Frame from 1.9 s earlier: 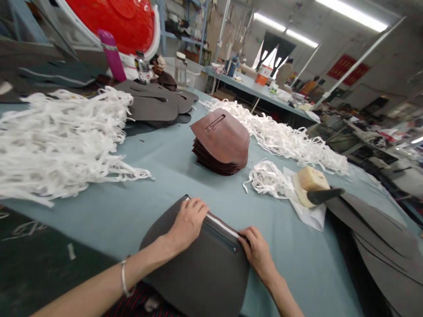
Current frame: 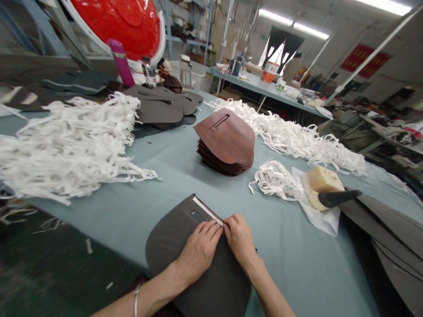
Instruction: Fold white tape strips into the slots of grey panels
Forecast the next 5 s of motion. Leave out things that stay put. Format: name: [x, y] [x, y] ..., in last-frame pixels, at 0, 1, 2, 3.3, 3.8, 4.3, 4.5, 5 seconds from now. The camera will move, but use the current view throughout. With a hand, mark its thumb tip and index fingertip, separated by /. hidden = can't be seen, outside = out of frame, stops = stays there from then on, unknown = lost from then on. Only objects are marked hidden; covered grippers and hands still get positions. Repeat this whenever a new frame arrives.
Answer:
white tape strip: hidden hidden [205, 230] [211, 235] [216, 235] [215, 235] [213, 233] [211, 231]
left hand: [216, 241]/[226, 229] [136, 187]/[141, 176] [204, 224]/[204, 230] [184, 213]/[185, 216] [188, 235]/[199, 222] [204, 252]/[211, 231] [209, 258]/[218, 239] [184, 208]/[186, 194]
right hand: [226, 223]/[224, 226] [167, 182]/[167, 187] [209, 232]/[208, 243] [238, 256]/[236, 264] [242, 258]/[240, 266] [242, 260]/[239, 259] [231, 257]/[224, 248] [217, 236]/[215, 232]

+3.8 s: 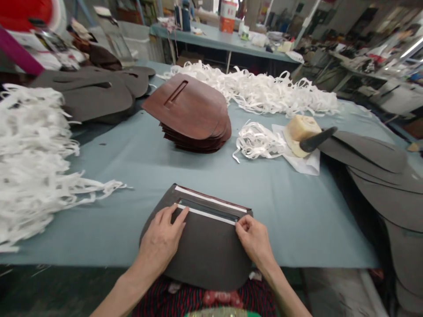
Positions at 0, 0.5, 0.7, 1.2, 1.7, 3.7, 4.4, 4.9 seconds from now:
grey slotted panel with brown reverse: [198, 240] [198, 240] [198, 240] [195, 241] [188, 235] [157, 226] [157, 242] [157, 242]
white tape strip: [207, 215] [206, 215] [203, 213] [203, 212] [194, 205] hidden [192, 232] [192, 232]
white tape strip: hidden hidden hidden hidden hidden hidden [141, 195] [180, 190]
left hand: [181, 224]/[188, 208] [202, 232]/[203, 212] [208, 235]/[212, 216] [163, 202]/[162, 186] [167, 205]/[167, 197] [181, 190]/[191, 183] [79, 200]/[87, 187] [179, 204]/[170, 181]
right hand: [239, 224]/[239, 231] [240, 225]/[238, 225] [229, 227]/[221, 222] [209, 214]/[207, 211] [192, 203]/[188, 204] [160, 242]/[147, 244] [146, 196]/[159, 202] [178, 186]/[177, 191]

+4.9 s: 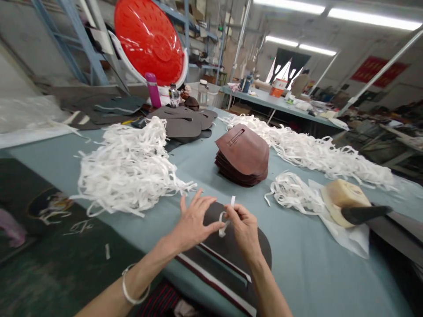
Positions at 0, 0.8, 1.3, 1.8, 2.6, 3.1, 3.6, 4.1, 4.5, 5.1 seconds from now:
grey slotted panel with brown reverse: [226, 251] [226, 251] [226, 251] [226, 251] [226, 251] [226, 251] [226, 251] [226, 251] [226, 251] [218, 230]
white tape strip: [228, 211] [240, 220] [218, 242] [217, 227] [214, 246] [215, 246] [215, 246] [217, 238] [213, 236] [224, 250]
left hand: [222, 223]/[219, 200] [168, 185]/[170, 178] [202, 228]/[198, 236] [194, 214]/[193, 217] [185, 227]/[184, 230] [186, 236]/[192, 231] [181, 253]/[202, 238] [204, 236]/[210, 225] [197, 229]/[199, 220] [193, 230]/[204, 218]
right hand: [229, 207]/[225, 211] [242, 221]/[234, 220] [236, 249]/[235, 260] [240, 236]/[240, 243] [241, 263]/[242, 274] [247, 266]/[245, 273] [248, 268]/[246, 270] [232, 248]/[227, 253] [233, 245]/[231, 249] [203, 227]/[198, 222]

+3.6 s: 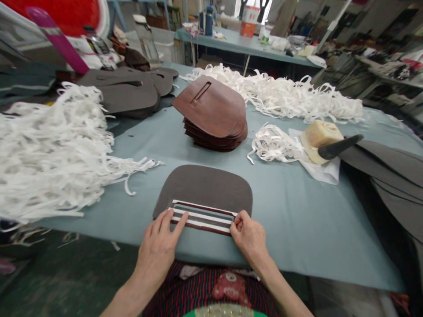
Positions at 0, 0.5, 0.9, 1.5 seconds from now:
white tape strip: [203, 216] [203, 209] [198, 208] [212, 218]
left hand: [168, 233]/[187, 214] [188, 211]/[192, 199] [179, 207]/[179, 198] [175, 209]/[184, 195]
right hand: [238, 224]/[237, 226] [220, 213]/[216, 218] [221, 209]/[220, 213] [185, 203]/[180, 200]

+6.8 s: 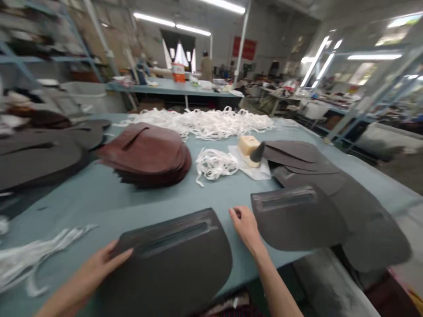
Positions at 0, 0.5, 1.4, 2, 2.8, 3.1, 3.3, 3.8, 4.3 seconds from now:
grey slotted panel: [169, 262] [174, 274] [179, 260] [178, 280] stops
white tape strip: hidden hidden hidden hidden [155, 230] [158, 226] [173, 238] [180, 232] [182, 229]
left hand: [138, 249]/[137, 241] [134, 250]/[145, 244] [140, 254]/[145, 245] [196, 183]/[203, 181] [163, 201]/[171, 203] [141, 211]/[148, 209] [146, 234]/[148, 233] [143, 238]/[144, 242] [147, 237]/[144, 244]
right hand: [232, 210]/[233, 209] [212, 226]/[208, 222] [214, 242]/[211, 229] [207, 179]/[204, 167] [177, 200]/[175, 186] [186, 232]/[189, 242] [205, 233]/[210, 241] [217, 222]/[221, 229] [222, 221]/[222, 227]

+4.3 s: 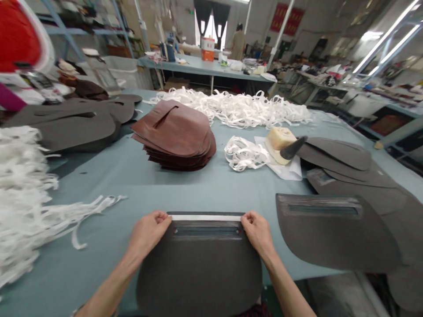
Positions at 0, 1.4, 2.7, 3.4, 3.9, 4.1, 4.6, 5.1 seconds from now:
grey slotted panel: [200, 264] [213, 226] [198, 278] [192, 267] stops
white tape strip: [206, 217] [212, 220] [202, 226] [195, 226] stops
white tape strip: hidden hidden hidden hidden [121, 222] [145, 234] [196, 249] [197, 246]
left hand: [171, 216]/[168, 221] [168, 220]/[181, 210] [173, 227]/[182, 217] [76, 236]/[81, 221] [90, 222]/[94, 206] [103, 220]/[110, 203] [160, 245]/[163, 254] [160, 239]/[166, 240]
right hand: [245, 218]/[244, 223] [188, 216]/[181, 214] [239, 230]/[233, 227] [129, 211]/[124, 209] [155, 220]/[159, 226] [182, 228]/[182, 237] [230, 246]/[230, 249] [230, 247]/[232, 253]

